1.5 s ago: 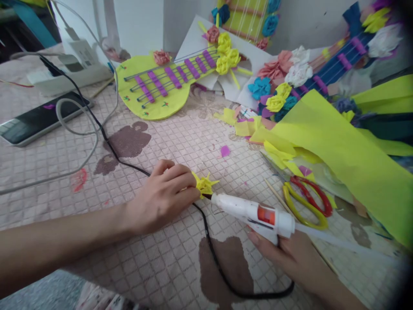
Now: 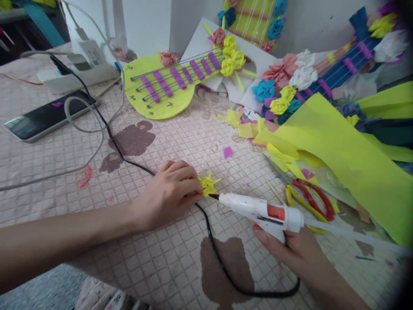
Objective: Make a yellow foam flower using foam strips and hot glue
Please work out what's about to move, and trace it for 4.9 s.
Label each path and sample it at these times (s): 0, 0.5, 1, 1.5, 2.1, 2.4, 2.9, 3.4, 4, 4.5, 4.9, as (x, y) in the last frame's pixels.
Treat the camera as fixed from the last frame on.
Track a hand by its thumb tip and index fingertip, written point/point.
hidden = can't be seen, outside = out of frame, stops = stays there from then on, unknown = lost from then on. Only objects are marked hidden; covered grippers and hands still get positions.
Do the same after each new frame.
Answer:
white hot glue gun: (267, 214) (268, 214) (273, 212) (281, 193) (261, 163) (264, 165) stops
thin wooden skewer: (276, 194) (276, 194) (276, 194) (276, 194) (276, 194) (276, 194) (276, 194) (299, 214) (272, 232) (240, 221) (233, 205)
left hand: (203, 194)/(201, 195) (200, 192)/(197, 190) (201, 192)/(207, 172) (201, 193)/(208, 173) (201, 193)/(207, 173) (201, 193)/(208, 173) (201, 191)/(207, 173) (202, 192)/(208, 173) (202, 191)/(209, 173) (204, 195)/(212, 176) (204, 196)/(211, 176)
right hand: (257, 230)/(250, 224) (258, 229)/(252, 226) (259, 229)/(252, 218) (263, 203)/(259, 202) (248, 175)/(254, 169) (262, 188)/(267, 168) (295, 197)/(293, 199) (289, 205)/(291, 208) (267, 225)/(265, 227) (227, 212)/(224, 211) (220, 201)/(220, 198)

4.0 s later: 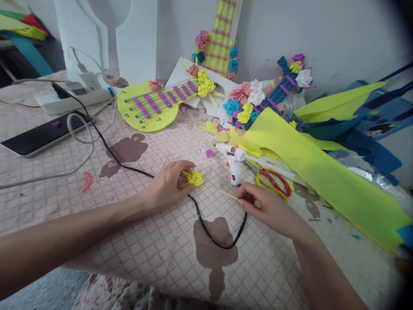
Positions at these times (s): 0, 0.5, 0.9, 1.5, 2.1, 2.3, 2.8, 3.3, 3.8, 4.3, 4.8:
thin wooden skewer: (241, 201) (219, 197) (214, 188) (214, 188) (215, 186) (219, 188) (220, 193) (219, 191) (223, 189) (212, 185) (218, 185)
right hand: (241, 202)/(241, 204) (211, 196)/(209, 196) (206, 190)/(206, 187) (205, 188)/(205, 186) (215, 188)/(210, 185) (221, 191)/(218, 190) (221, 194)/(220, 194) (219, 193)/(216, 192) (217, 188)/(215, 188) (202, 182)/(200, 181) (210, 180)/(208, 183)

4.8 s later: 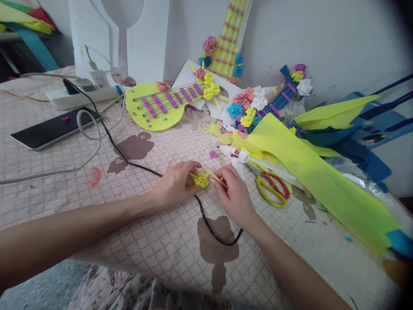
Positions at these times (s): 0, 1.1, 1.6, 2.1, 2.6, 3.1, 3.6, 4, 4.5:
thin wooden skewer: (224, 184) (216, 184) (219, 183) (225, 184) (217, 184) (227, 186) (219, 185) (223, 185) (239, 189)
right hand: (215, 180)/(213, 182) (207, 181)/(206, 184) (212, 179)/(209, 181) (217, 183)/(219, 189) (210, 184)/(210, 188) (218, 182)/(217, 187) (210, 183)/(209, 186) (215, 181)/(211, 183) (227, 183)/(228, 189)

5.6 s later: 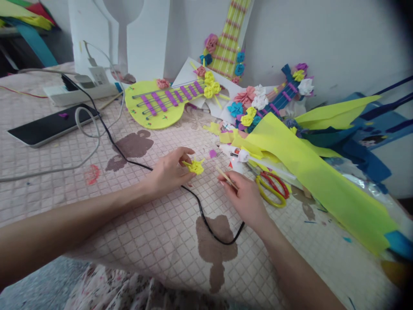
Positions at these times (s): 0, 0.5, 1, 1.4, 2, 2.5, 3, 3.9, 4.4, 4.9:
yellow foam flower: (196, 167) (201, 175) (202, 177) (201, 179) (200, 177) (200, 178) (201, 178) (204, 177) stops
thin wooden skewer: (234, 186) (224, 187) (224, 188) (224, 189) (217, 190) stops
left hand: (193, 173)/(194, 155) (197, 181)/(199, 162) (199, 184)/(201, 165) (197, 185)/(202, 167) (186, 172)/(186, 173) (187, 185)/(188, 188) (188, 185)/(193, 184) (194, 183)/(196, 184) (196, 184)/(199, 184) (197, 183)/(200, 182)
right hand: (223, 183)/(219, 182) (215, 186)/(217, 188) (215, 187)/(217, 193) (215, 188)/(217, 193) (214, 189)/(211, 192) (209, 195)/(205, 193) (210, 195)/(206, 194) (210, 193)/(207, 192) stops

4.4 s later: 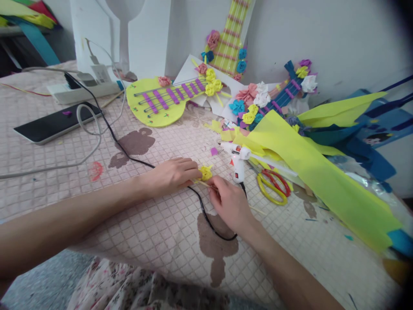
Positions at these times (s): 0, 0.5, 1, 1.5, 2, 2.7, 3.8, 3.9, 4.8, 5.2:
thin wooden skewer: (216, 189) (216, 189) (215, 190) (220, 191) (222, 192) (224, 191) stops
left hand: (197, 180)/(200, 181) (198, 180)/(201, 179) (199, 182)/(201, 184) (200, 182)/(201, 183) (203, 182)/(202, 183) (203, 181)/(203, 181) (207, 183)/(203, 183) (207, 183)/(203, 183) (202, 187)/(198, 188) (202, 186)/(198, 187)

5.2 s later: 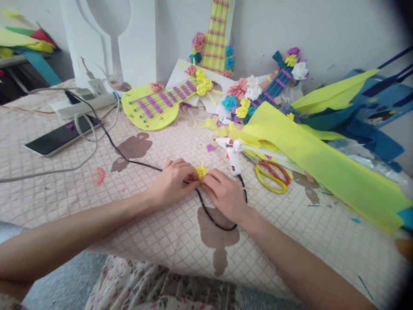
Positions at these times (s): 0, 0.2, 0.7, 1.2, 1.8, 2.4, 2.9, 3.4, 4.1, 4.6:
right hand: (204, 184)/(201, 186) (203, 184)/(201, 185) (203, 184)/(202, 186) (204, 184)/(203, 187) (204, 184)/(205, 187) (204, 183)/(205, 186) (204, 183)/(205, 186) (214, 190)/(208, 187) (214, 184)/(210, 181) (224, 175)/(222, 184)

